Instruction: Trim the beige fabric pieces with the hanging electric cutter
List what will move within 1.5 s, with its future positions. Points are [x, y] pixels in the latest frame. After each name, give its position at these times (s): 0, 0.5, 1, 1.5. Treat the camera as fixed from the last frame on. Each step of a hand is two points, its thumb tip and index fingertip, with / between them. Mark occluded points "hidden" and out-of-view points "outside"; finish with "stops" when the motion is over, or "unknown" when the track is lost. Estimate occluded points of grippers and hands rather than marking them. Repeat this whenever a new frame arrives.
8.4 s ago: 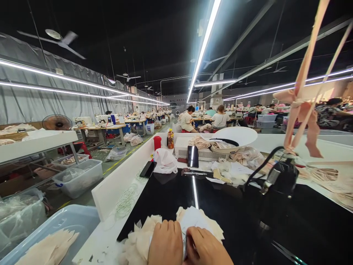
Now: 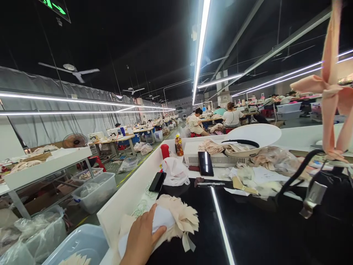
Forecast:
teal thread snips: hidden hidden [174, 229] [183, 210]

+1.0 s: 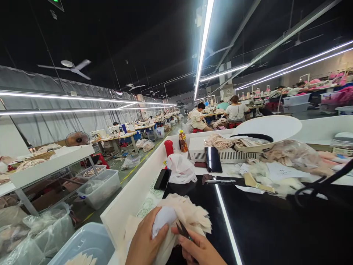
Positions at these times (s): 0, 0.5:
teal thread snips: [184, 232] [192, 209]
right hand: [175, 236]/[172, 237] [181, 211]/[182, 207]

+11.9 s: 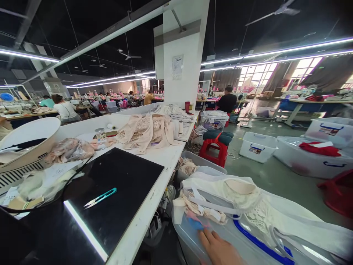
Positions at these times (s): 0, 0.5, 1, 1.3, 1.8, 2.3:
white plastic bag with red and blue print: hidden hidden hidden [206, 246] outside outside
clear bin lid with blue handle: [256, 236] [269, 235] [275, 233] [272, 230] stops
right hand: [210, 263]/[195, 238] [218, 242]/[207, 218] [223, 240]/[212, 213] [224, 241]/[214, 216] [231, 244]/[215, 218] [228, 243]/[216, 216]

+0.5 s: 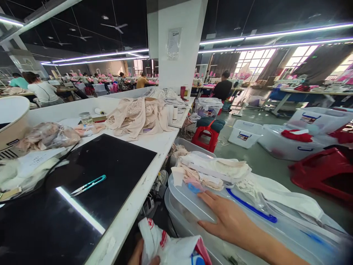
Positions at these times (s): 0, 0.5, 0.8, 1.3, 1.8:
white plastic bag with red and blue print: hidden hidden [193, 222] [243, 260] outside
right hand: [204, 219]/[196, 199] [210, 218]/[201, 195] [210, 219]/[203, 197] [216, 221]/[203, 199] [214, 220]/[204, 197]

